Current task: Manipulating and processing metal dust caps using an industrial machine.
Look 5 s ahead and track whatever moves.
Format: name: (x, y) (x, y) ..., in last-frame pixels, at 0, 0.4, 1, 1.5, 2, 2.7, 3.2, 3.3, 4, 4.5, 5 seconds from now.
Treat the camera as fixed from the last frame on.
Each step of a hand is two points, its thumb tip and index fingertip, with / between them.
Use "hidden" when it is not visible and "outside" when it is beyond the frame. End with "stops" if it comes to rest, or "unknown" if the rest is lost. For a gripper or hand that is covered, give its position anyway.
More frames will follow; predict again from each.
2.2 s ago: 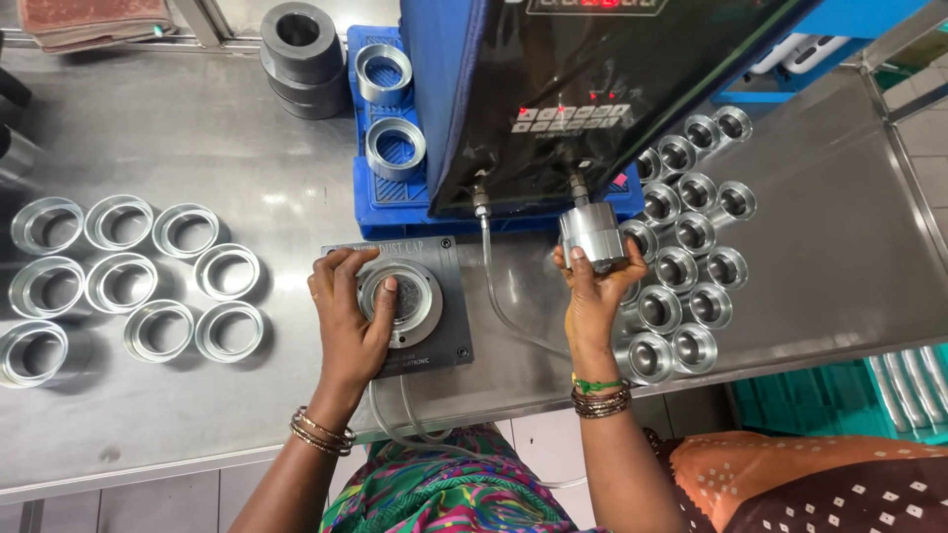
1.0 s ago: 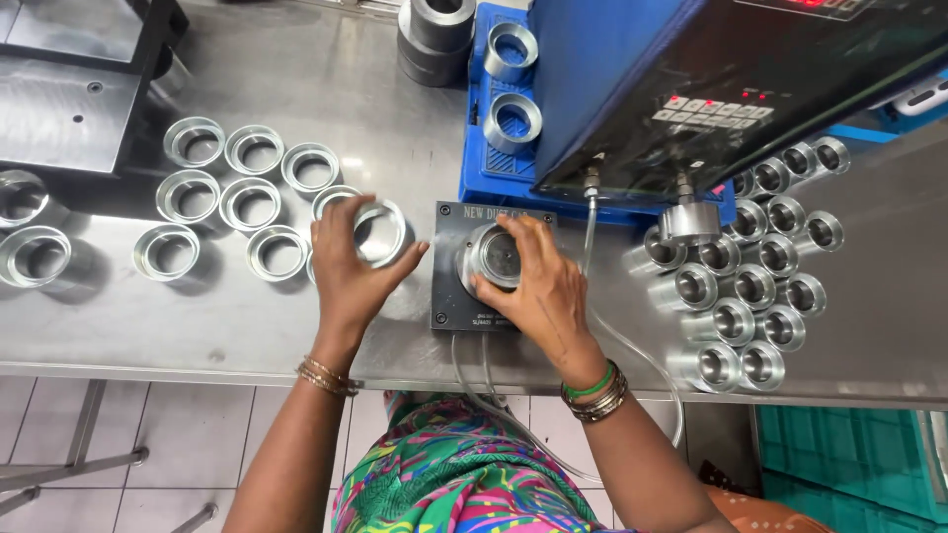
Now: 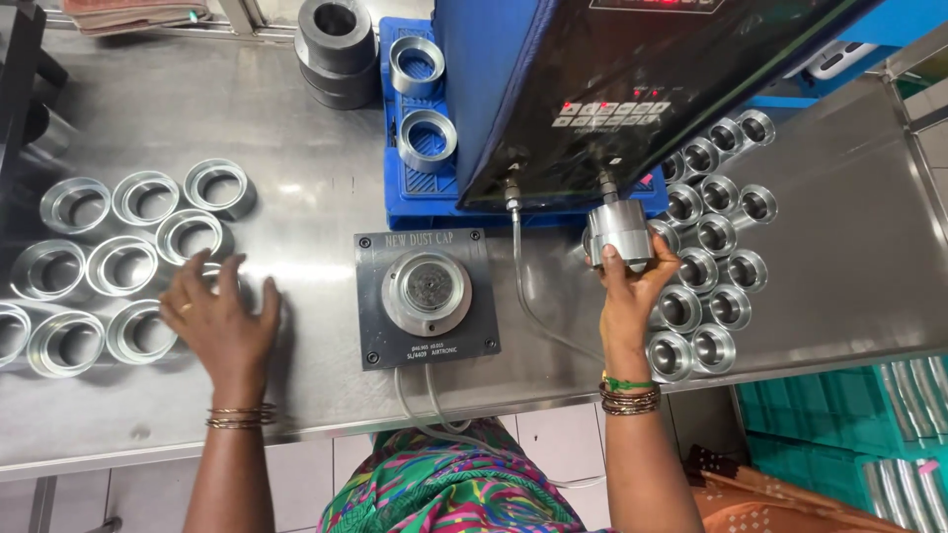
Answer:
silver metal dust cap: (430, 286) (430, 286) (430, 286) (441, 285) (444, 260) (274, 244) (267, 236) stops
silver metal dust cap: (621, 243) (619, 237) (624, 241) (619, 248) (628, 252) (436, 280) (436, 280) (436, 280) (436, 280) (450, 266) (306, 321)
silver metal dust cap: (601, 251) (601, 251) (601, 251) (601, 251) (601, 251) (601, 251) (595, 298) (603, 278) (621, 240) (579, 293) (446, 280)
left hand: (269, 285)/(240, 267) (317, 260)/(296, 238) (331, 254)/(313, 232) (475, 323)/(440, 254) (492, 285)/(458, 217) (299, 247)/(262, 227) (352, 243)/(330, 218) (355, 243)/(331, 218) (358, 257)/(335, 232) (484, 292)/(459, 227) (348, 330)/(305, 293)
right hand: (608, 252)/(651, 236) (610, 244)/(652, 227) (624, 237)/(653, 225) (653, 237)/(613, 228) (654, 245)/(635, 234) (488, 286)/(507, 248) (575, 303)/(606, 272) (592, 283)/(627, 261) (665, 234)/(592, 228) (587, 286)/(585, 257) (466, 302)/(488, 245)

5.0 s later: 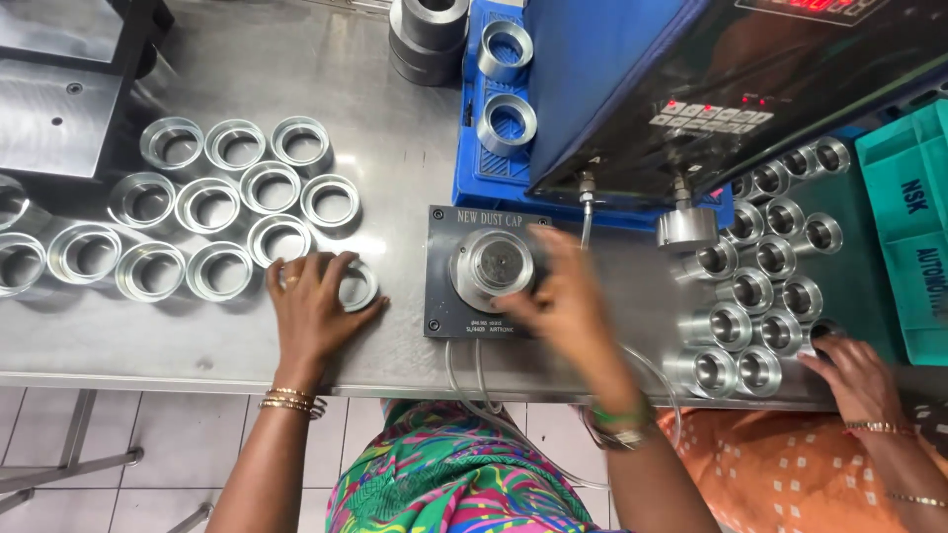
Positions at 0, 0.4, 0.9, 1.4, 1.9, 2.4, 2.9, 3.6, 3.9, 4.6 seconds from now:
silver metal dust cap: (279, 241) (279, 241) (279, 241) (279, 241) (279, 241) (279, 241) (279, 241) (161, 223) stops
silver metal dust cap: (330, 201) (330, 201) (330, 201) (330, 201) (330, 201) (330, 201) (330, 201) (221, 195) stops
silver metal dust cap: (350, 284) (321, 266) (321, 266) (321, 266) (321, 266) (321, 266) (298, 272) (164, 279) (166, 268) (201, 276)
silver metal dust cap: (499, 262) (499, 262) (495, 260) (497, 256) (506, 261) (381, 231) (364, 239) (239, 243) (240, 233) (261, 246)
silver metal dust cap: (713, 370) (686, 355) (687, 252) (683, 246) (658, 298) (498, 263) (495, 254) (495, 254) (495, 254) (487, 229)
silver metal dust cap: hidden hidden (757, 368) (757, 368) (757, 368) (757, 368) (698, 328) (682, 246) (684, 235) (561, 274)
silver metal dust cap: (219, 271) (219, 271) (219, 271) (219, 271) (219, 271) (219, 271) (219, 271) (164, 329) (171, 334) (171, 334)
silver metal dust cap: (151, 271) (151, 271) (151, 271) (151, 271) (151, 271) (151, 271) (151, 271) (131, 281) stops
left hand: (386, 299)/(350, 257) (428, 224)/(411, 193) (485, 239)/(477, 214) (485, 242)/(477, 216) (525, 289)/(510, 222) (421, 236)/(375, 197) (392, 244)/(350, 205) (275, 258)/(222, 231) (278, 248)/(228, 220) (526, 258)/(489, 190)
right hand: (513, 286)/(542, 232) (647, 352)/(674, 350) (672, 260)/(716, 252) (716, 240)/(673, 230) (654, 293)/(671, 269) (487, 294)/(522, 227) (668, 329)/(707, 327) (661, 252)/(710, 247) (721, 234)/(674, 219) (532, 296)/(582, 230)

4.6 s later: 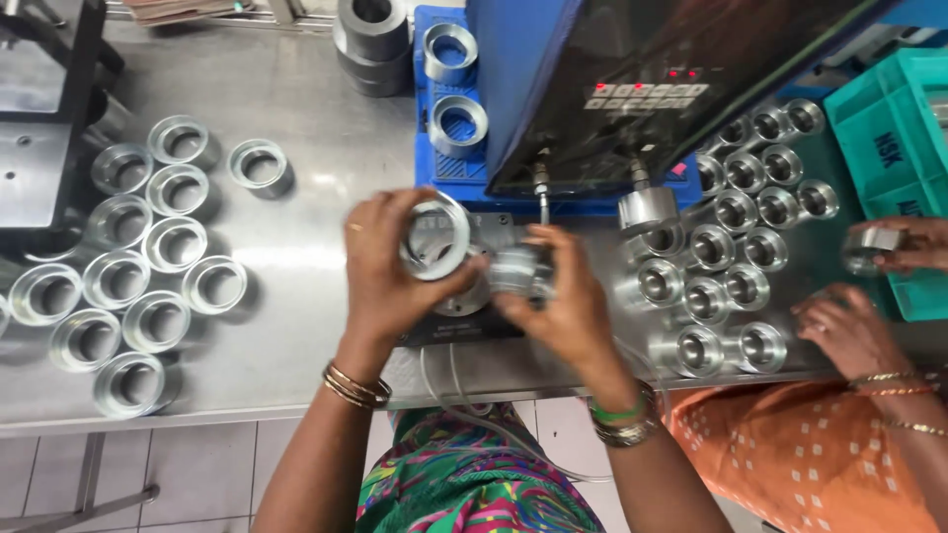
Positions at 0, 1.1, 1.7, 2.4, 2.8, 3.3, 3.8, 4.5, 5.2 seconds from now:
silver metal dust cap: (434, 237) (257, 239) stops
silver metal dust cap: (517, 272) (457, 261) (457, 260) (345, 225) (322, 226) (312, 218) stops
silver metal dust cap: hidden (622, 266) (651, 225) (460, 263) (452, 266) stops
silver metal dust cap: hidden (689, 282) (689, 282) (689, 282) (646, 300) (652, 236) (648, 228) (645, 236) (645, 242)
clear plastic air hose: (562, 301) (562, 301) (562, 301) (562, 301) (562, 301) (562, 301) (523, 328) (521, 333) (523, 316)
left hand: (481, 261)/(434, 198) (454, 247)/(439, 221) (456, 247)/(443, 222) (399, 234)/(343, 188) (356, 250)/(331, 215) (532, 351)/(539, 334) (574, 454)/(589, 411) (422, 462)/(429, 450) (415, 410)/(442, 391)
right hand: (498, 297)/(539, 226) (618, 269)/(643, 246) (701, 218)/(637, 209) (441, 289)/(462, 227) (608, 310)/(647, 297) (634, 246)/(678, 230) (633, 233)/(678, 220) (659, 235)/(681, 223) (688, 228)/(633, 223)

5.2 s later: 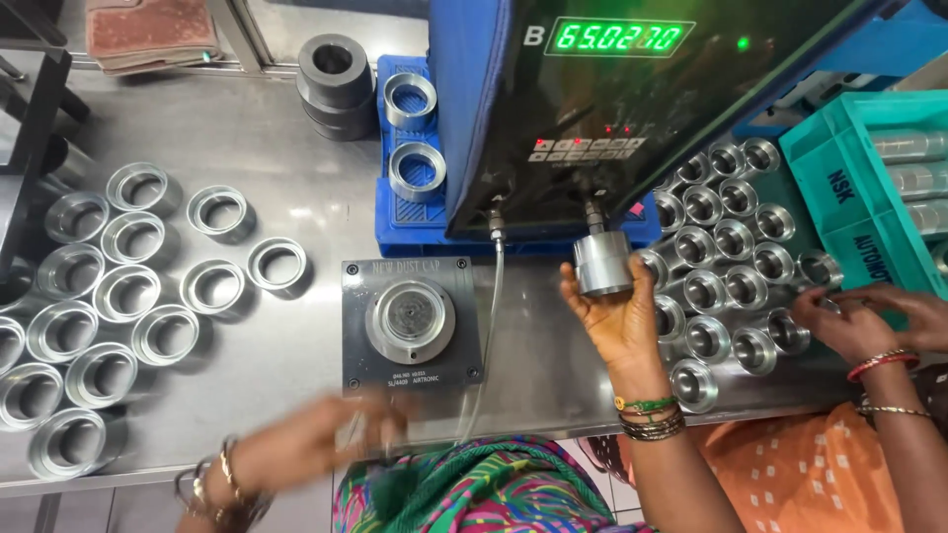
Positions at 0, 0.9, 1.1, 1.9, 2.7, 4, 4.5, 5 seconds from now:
silver metal dust cap: (213, 286) (213, 286) (213, 286) (213, 286) (211, 279) (192, 252) stops
silver metal dust cap: (277, 264) (277, 264) (277, 264) (277, 264) (278, 259) (257, 239) stops
silver metal dust cap: (410, 312) (287, 319) (277, 329) (261, 312) (257, 305) (230, 289) stops
silver metal dust cap: (603, 271) (422, 305) (420, 305) (435, 301) (414, 312) (304, 320) (291, 292) (291, 292)
silver metal dust cap: hidden (614, 393) (609, 387) (597, 369) (606, 266) (414, 299) (405, 301) (414, 300)
silver metal dust cap: hidden hidden hidden hidden hidden (589, 308) (543, 350) (606, 260)
left hand: (379, 445)/(407, 425) (330, 325)/(279, 299) (322, 329)/(280, 301) (455, 309)/(442, 270) (303, 292)/(282, 272) (341, 327)/(300, 295) (363, 279)/(341, 250) (389, 285)/(373, 262)
right hand: (640, 257)/(592, 253) (410, 346)/(425, 270) (540, 324)/(556, 296) (576, 381)/(611, 345) (613, 267)/(624, 254) (412, 336)/(425, 259) (528, 372)/(559, 321) (592, 268)/(636, 251)

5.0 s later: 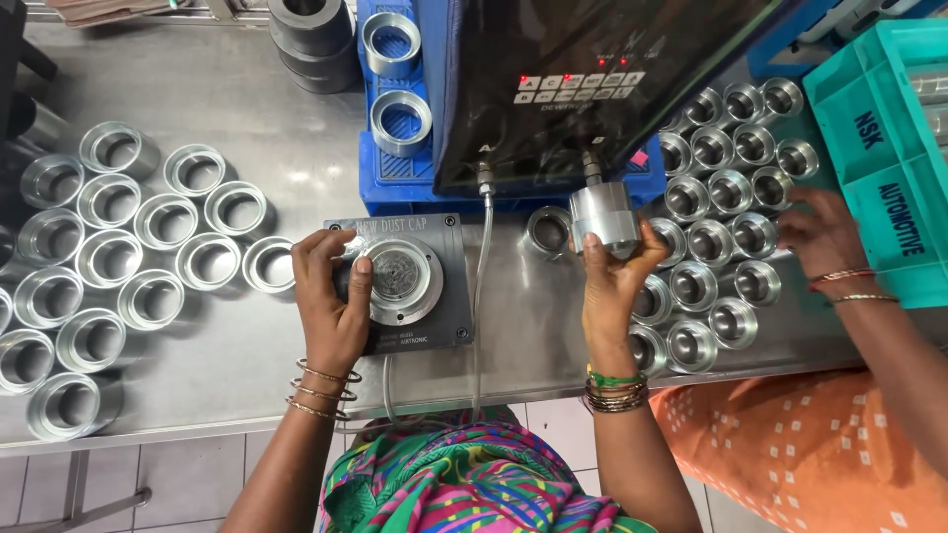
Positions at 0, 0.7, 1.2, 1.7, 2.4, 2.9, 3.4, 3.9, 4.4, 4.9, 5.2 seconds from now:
silver metal dust cap: (110, 258) (110, 258) (110, 258) (110, 258) (110, 258) (110, 258) (110, 258) (110, 258) (110, 258) (110, 258) (75, 234)
silver metal dust cap: (90, 339) (90, 339) (90, 339) (90, 339) (90, 339) (90, 339) (90, 339) (90, 339) (90, 339) (90, 339) (14, 340)
silver metal dust cap: (151, 298) (151, 298) (151, 298) (151, 298) (151, 298) (151, 298) (151, 298) (151, 298) (151, 298) (78, 301) (83, 294)
silver metal dust cap: (209, 261) (209, 261) (209, 261) (209, 261) (209, 261) (209, 261) (209, 261) (209, 261) (209, 261) (134, 258) (140, 254)
silver metal dust cap: (273, 265) (273, 265) (273, 265) (273, 265) (273, 265) (273, 265) (273, 265) (273, 265) (269, 271) (195, 286) (187, 287)
silver metal dust cap: (397, 275) (399, 278) (377, 259) (240, 343) (198, 330) (198, 330) (198, 330) (198, 330) (196, 336) (104, 352) (78, 361)
silver metal dust cap: (604, 230) (602, 230) (507, 277) (402, 274) (399, 271) (397, 278) (409, 269) (296, 335) (283, 322) (202, 345) (168, 345)
silver metal dust cap: (550, 231) (550, 231) (550, 231) (550, 231) (600, 234) (596, 233) (522, 290) (394, 281) stops
silver metal dust cap: hidden hidden hidden hidden hidden hidden hidden hidden (573, 288) (600, 274) (611, 240)
silver metal dust cap: (64, 406) (64, 406) (64, 406) (64, 406) (64, 406) (64, 406) (64, 406) (64, 406) (64, 406) (64, 406) (20, 415)
silver metal dust cap: (21, 360) (21, 360) (21, 360) (21, 360) (21, 360) (21, 360) (21, 360) (21, 360) (21, 360) (21, 360) outside
left hand: (368, 260)/(352, 235) (399, 275)/(374, 243) (429, 281)/(372, 216) (292, 348)/(242, 320) (387, 262)/(377, 242) (390, 268)/(380, 248) (443, 293)/(403, 232) (328, 338)/(285, 305) (316, 320)/(299, 296) (241, 340)/(223, 315) (216, 339)/(203, 325)
right hand: (589, 238)/(638, 218) (626, 221)/(635, 205) (487, 303)/(513, 246) (515, 262)/(527, 243) (584, 245)/(636, 226) (643, 219)/(582, 215) (516, 289)/(536, 246) (513, 262)/(527, 254) (553, 306)/(589, 257) (592, 278)/(624, 246) (590, 245)/(643, 227)

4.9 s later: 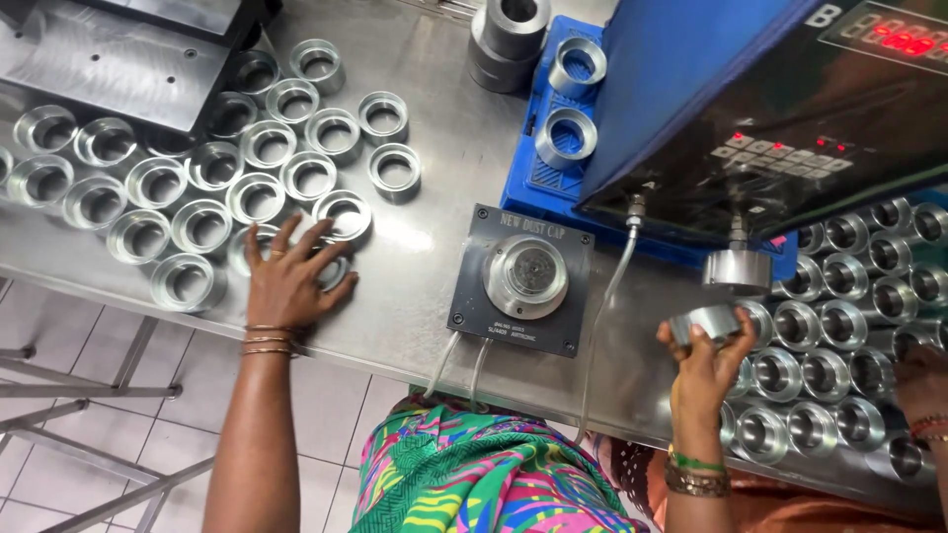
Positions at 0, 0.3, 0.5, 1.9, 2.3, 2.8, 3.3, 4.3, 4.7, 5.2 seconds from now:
silver metal dust cap: (259, 249) (235, 249) stops
silver metal dust cap: (324, 269) (298, 261) (303, 249) (292, 261) stops
silver metal dust cap: (529, 271) (529, 271) (529, 271) (545, 256) (403, 226) (392, 209) (392, 209) (392, 209) (392, 209) hidden
silver metal dust cap: (704, 326) (733, 297) (733, 293) (673, 315) (525, 268) (524, 270) (521, 270) (521, 270) (530, 270) (410, 231)
silver metal dust cap: hidden hidden hidden hidden (696, 357) (639, 348) (733, 292) (732, 289) (705, 335) (532, 281)
left hand: (354, 277)/(345, 250) (332, 269)/(326, 252) (340, 241)/(335, 244) (564, 289)/(561, 214) (438, 246)/(403, 198) (504, 225)/(490, 192) (514, 236)/(507, 216) (513, 240)/(505, 220) (555, 303)/(539, 231) (453, 250)/(409, 197)
right hand: (696, 327)/(736, 307) (712, 295)/(769, 295) (716, 291)/(768, 290) (698, 302)/(692, 276) (499, 299)/(538, 231) (611, 373)/(657, 329) (704, 296)/(763, 296) (779, 289)/(713, 269) (740, 327)/(716, 306) (500, 309)/(527, 242)

